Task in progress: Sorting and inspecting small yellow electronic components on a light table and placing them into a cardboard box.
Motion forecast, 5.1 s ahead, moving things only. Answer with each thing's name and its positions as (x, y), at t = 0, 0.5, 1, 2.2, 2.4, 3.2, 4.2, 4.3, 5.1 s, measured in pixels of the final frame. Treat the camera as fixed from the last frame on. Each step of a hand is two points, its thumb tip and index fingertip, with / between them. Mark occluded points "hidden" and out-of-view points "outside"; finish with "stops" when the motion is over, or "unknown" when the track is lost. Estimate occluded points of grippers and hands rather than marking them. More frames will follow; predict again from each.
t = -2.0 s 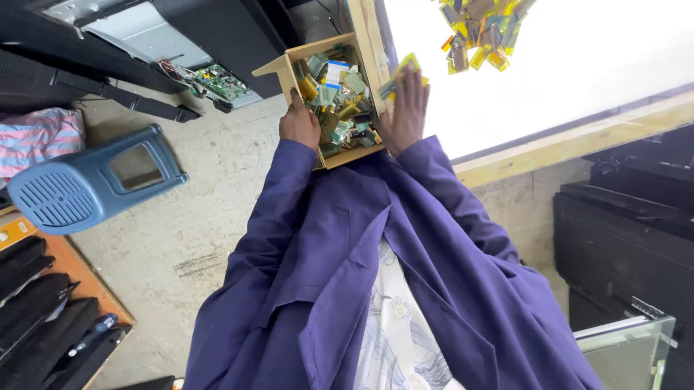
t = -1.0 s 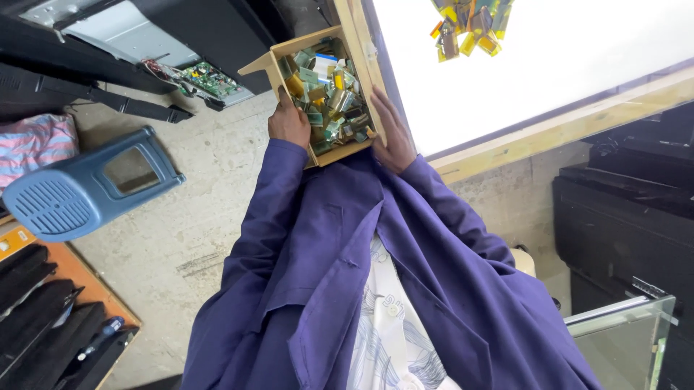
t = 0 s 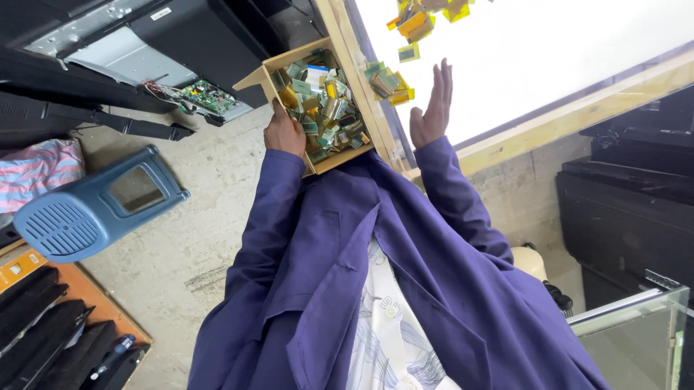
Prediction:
bunch of yellow and green components: (425, 15) (425, 15) (423, 4) outside outside outside outside outside (373, 51)
right hand: (421, 113)/(436, 64) (370, 136)/(343, 106) (395, 90)/(380, 39) (378, 107)/(366, 64) (402, 19)/outside (344, 126)/(307, 97) (398, 51)/outside outside (368, 86)/(345, 52)

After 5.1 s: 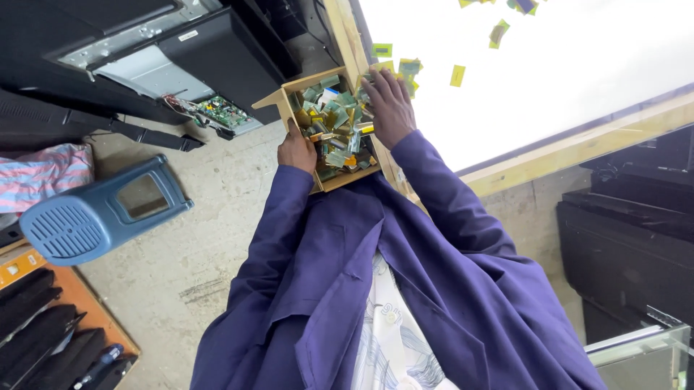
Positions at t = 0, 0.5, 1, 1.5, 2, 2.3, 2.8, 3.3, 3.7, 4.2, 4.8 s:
bunch of yellow and green components: (390, 81) (362, 104) (321, 112) hidden hidden hidden hidden hidden hidden hidden hidden
right hand: (381, 112)/(361, 80) (383, 126)/(379, 90) (338, 164)/(325, 139) (336, 178)/(316, 162) (332, 160)/(317, 126) (355, 138)/(333, 102) (357, 159)/(333, 123) (394, 131)/(400, 95) (362, 164)/(357, 130) outside outside

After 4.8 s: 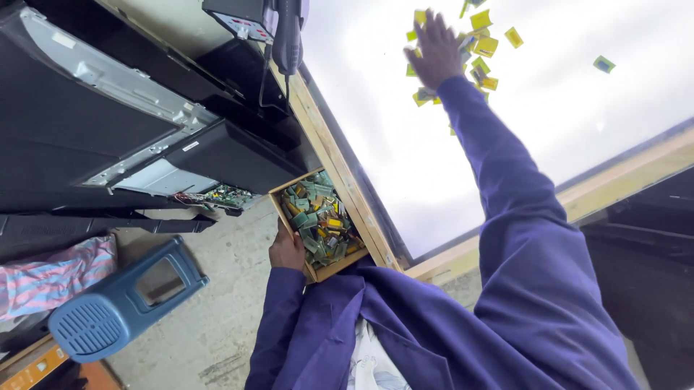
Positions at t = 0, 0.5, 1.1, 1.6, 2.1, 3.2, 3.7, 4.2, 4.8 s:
bunch of yellow and green components: (461, 56) (457, 99) (470, 85) (446, 91) (465, 131) (465, 131) (465, 131) (457, 107) (379, 183)
right hand: (405, 51)/(414, 23) (319, 231)/(321, 200) (437, 88)/(434, 57) (456, 40)/(448, 10) (342, 196)/(344, 169) (382, 188)/(394, 161) (351, 227)/(341, 200) (449, 96)/(454, 70) (384, 176)/(376, 155)

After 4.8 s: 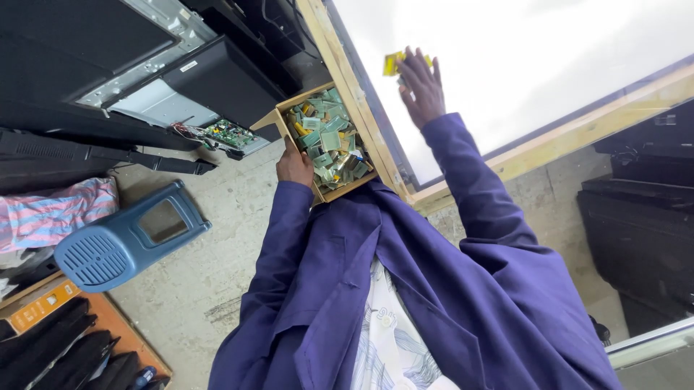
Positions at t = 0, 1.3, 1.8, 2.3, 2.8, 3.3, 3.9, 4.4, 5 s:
cardboard box: (329, 142) (304, 139) (296, 132) (357, 134) (437, 89) (453, 116) (455, 140) stops
left hand: (302, 153)/(285, 135) (279, 162)/(265, 149) (265, 159)/(255, 143) (320, 134)/(316, 113) (418, 75)/(414, 67) (407, 144)/(406, 118) (323, 252)/(322, 245) (319, 251)/(317, 243) (328, 280)/(327, 273)

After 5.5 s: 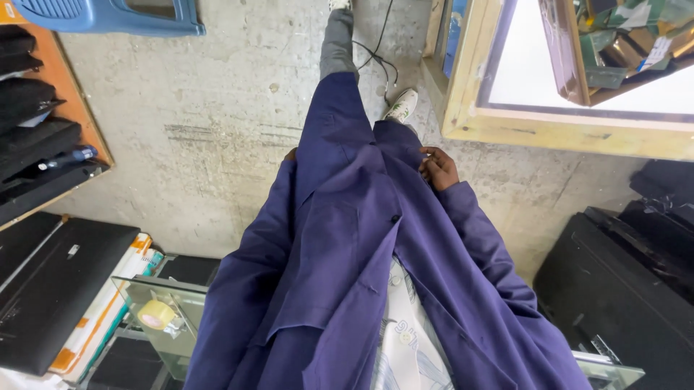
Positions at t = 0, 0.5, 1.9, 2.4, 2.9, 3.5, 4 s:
yellow film chip: hidden hidden hidden hidden (414, 159) outside outside
left hand: (300, 149)/(305, 144) (295, 98)/(279, 91) outside (298, 42)/(305, 41) (401, 155)/(401, 152) (680, 322)/(672, 310) outside
right hand: (425, 159)/(419, 150) (388, 122)/(384, 115) unknown

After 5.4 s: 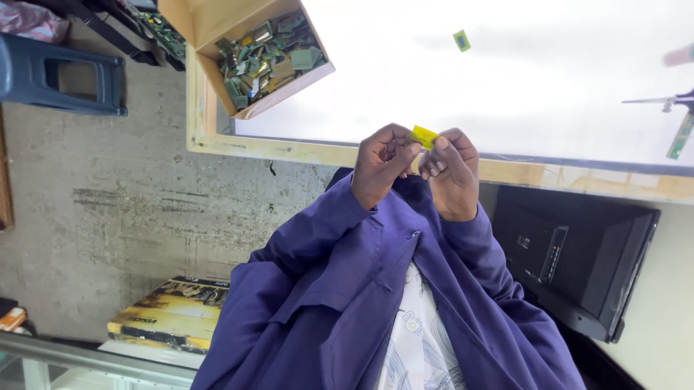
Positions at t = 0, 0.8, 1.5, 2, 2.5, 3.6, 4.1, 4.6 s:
yellow film chip: (425, 136) outside outside outside outside outside outside outside
yellow-green film chip: (462, 41) (462, 41) outside outside outside outside stops
left hand: (415, 144)/(416, 139) (347, 36)/(354, 32) outside outside outside outside outside outside
right hand: (442, 141)/(437, 140) (470, 70)/(477, 62) outside outside outside outside outside outside

